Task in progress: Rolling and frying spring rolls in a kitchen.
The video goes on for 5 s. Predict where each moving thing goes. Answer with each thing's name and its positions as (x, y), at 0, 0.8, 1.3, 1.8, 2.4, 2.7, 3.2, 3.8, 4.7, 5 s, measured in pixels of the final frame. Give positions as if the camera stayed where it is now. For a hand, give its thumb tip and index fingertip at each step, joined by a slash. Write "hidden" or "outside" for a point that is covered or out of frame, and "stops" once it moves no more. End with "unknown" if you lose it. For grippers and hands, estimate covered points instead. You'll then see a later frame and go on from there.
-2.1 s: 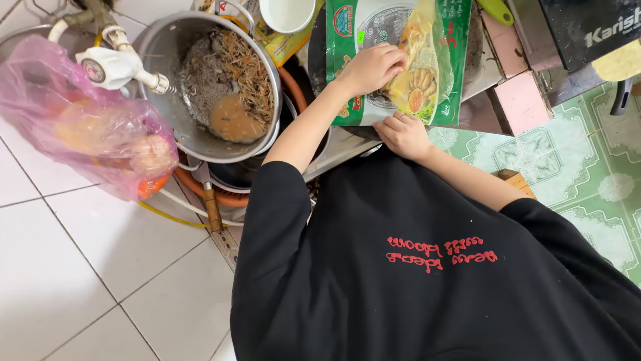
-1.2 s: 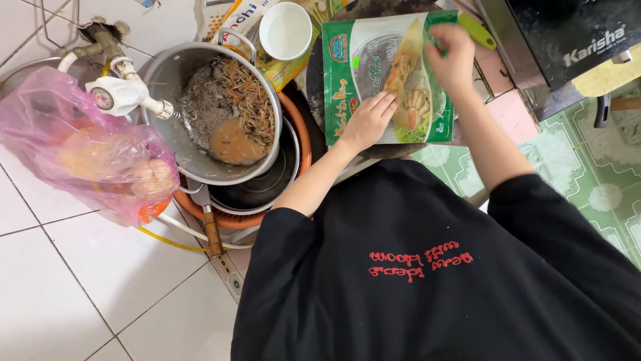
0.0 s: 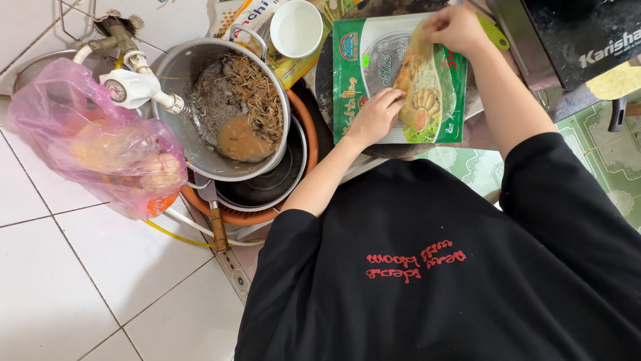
yellow spring roll: (413, 76) (406, 78) (409, 82) (408, 78) (411, 78) (424, 81) (449, 103) (405, 89) (401, 95) (408, 93)
left hand: (394, 114)/(404, 100) (395, 106)/(401, 93) (394, 88)/(388, 80) (408, 84)/(390, 87) (408, 89)/(393, 87) (416, 90)/(402, 88) (441, 110)/(428, 98) (400, 89)/(393, 80) (394, 105)/(391, 86) (396, 108)/(396, 92)
right hand: (426, 41)/(429, 19) (404, 87)/(401, 74) (409, 89)/(401, 81) (414, 66)/(393, 52) (426, 74)/(409, 71) (438, 80)/(410, 72) (431, 103)/(420, 101) (423, 77)/(414, 59) (422, 97)/(413, 92) (426, 105)/(420, 97)

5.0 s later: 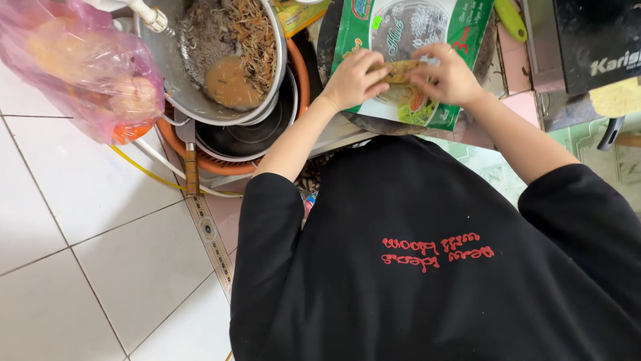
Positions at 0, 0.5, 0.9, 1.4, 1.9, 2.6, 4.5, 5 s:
yellow spring roll: (400, 72) (402, 78) (401, 83) (398, 93) (400, 98) outside hidden hidden
green rice paper package: (413, 48) (413, 48) (413, 48) (413, 48) (413, 48) (413, 48) (413, 48) (465, 27)
left hand: (385, 86)/(387, 68) (384, 87)/(379, 70) (384, 92)/(385, 74) (389, 103)/(383, 88) (389, 106)/(385, 89) (600, 117)/(616, 74) (315, 6)/(313, 0) outside
right hand: (414, 88)/(410, 79) (415, 85)/(415, 65) (415, 93)/(413, 75) (413, 106)/(410, 94) (405, 107)/(404, 86) outside unknown

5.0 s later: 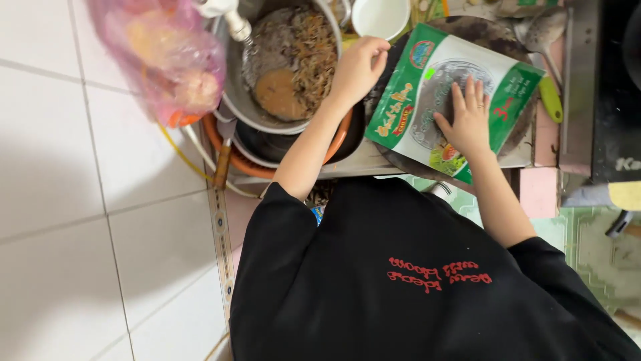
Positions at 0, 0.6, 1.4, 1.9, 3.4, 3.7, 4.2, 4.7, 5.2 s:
translucent rice paper sheet: hidden hidden (640, 291) outside (439, 90) (459, 99) stops
pale yellow rice paper sheets: (625, 196) (625, 196) (631, 284) outside (590, 214) (572, 214) outside outside outside
left hand: (384, 49)/(384, 44) (409, 56)/(413, 52) (599, 283)/(620, 271) (547, 180)/(549, 179) (459, 131)/(455, 125) (503, 161)/(498, 152) (563, 231)/(563, 226) (547, 219)/(547, 215) (539, 216)/(541, 212)
right hand: (438, 115)/(457, 84) (639, 206)/(618, 212) (578, 275)/(603, 279) (524, 205)/(607, 189) (611, 244)/(607, 233) (593, 243)/(589, 233) (631, 299)/(633, 288) outside outside

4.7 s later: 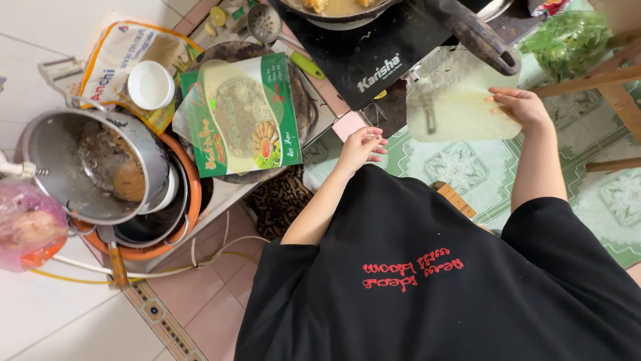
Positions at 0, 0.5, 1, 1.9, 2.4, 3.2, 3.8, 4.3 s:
pale yellow rice paper sheets: (461, 95) (439, 70) (427, 64) stops
left hand: (379, 136)/(382, 133) (372, 138)/(375, 133) (256, 162)/(258, 156) (174, 173)/(175, 171) (134, 174)/(137, 175) (270, 121)/(274, 105) (276, 109)/(273, 84) (251, 107)/(239, 85)
right hand: (496, 95)/(490, 89) (470, 49)/(468, 46) (491, 87)/(502, 70) (278, 110)/(276, 106) (272, 124)/(277, 88) (267, 139)/(287, 92) (266, 144)/(292, 92) (270, 138)/(292, 92)

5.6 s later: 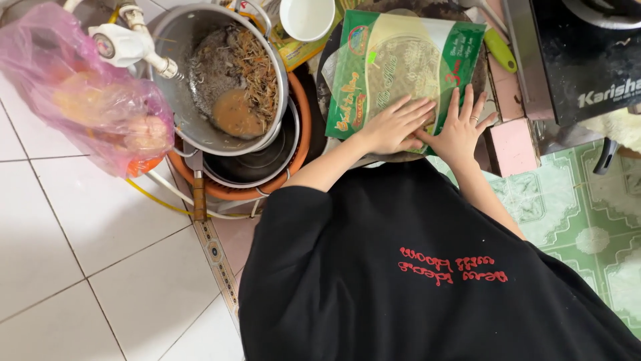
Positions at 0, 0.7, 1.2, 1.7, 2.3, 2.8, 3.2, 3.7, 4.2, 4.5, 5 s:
handful of shredded filling: hidden hidden hidden hidden hidden hidden (245, 74) (237, 78) (232, 83) (309, 51) (362, 74)
left hand: (425, 142)/(434, 106) (418, 88)/(407, 62) (398, 107)/(374, 86) (385, 147)/(361, 123) (259, 94)/(234, 88) (250, 92)/(247, 87) (263, 75)/(247, 65) (239, 73)/(233, 65) (224, 75)/(222, 68) (302, 44)/(301, 31) (366, 81)/(353, 60)
right hand: (418, 130)/(458, 91) (415, 130)/(457, 89) (414, 127)/(456, 88) (438, 113)/(442, 88) (438, 114)/(448, 94) (436, 113)/(452, 94) (434, 113)/(453, 93) (430, 113)/(451, 91) (429, 119)/(449, 95) (429, 120)/(451, 96) (406, 87)/(411, 60)

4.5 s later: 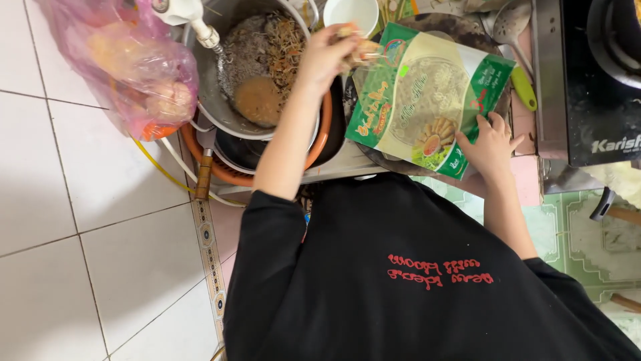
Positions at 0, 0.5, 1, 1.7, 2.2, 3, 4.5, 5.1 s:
handful of shredded filling: (358, 48) (401, 81) (404, 85) (407, 77) (401, 75) (399, 82) stops
left hand: (353, 41)/(353, 27) (404, 88)/(396, 65) (403, 98)/(395, 79) (392, 75)/(386, 70) (269, 90)/(252, 69) (395, 100)/(380, 82) (376, 70)/(369, 61) (377, 69)/(372, 63)
right hand: (458, 136)/(481, 117) (444, 100)/(453, 75) (416, 92)/(399, 72) (429, 86)/(400, 65) (427, 83)/(403, 54) (419, 95)/(388, 68) (425, 47)/(413, 35) (402, 46)/(385, 46)

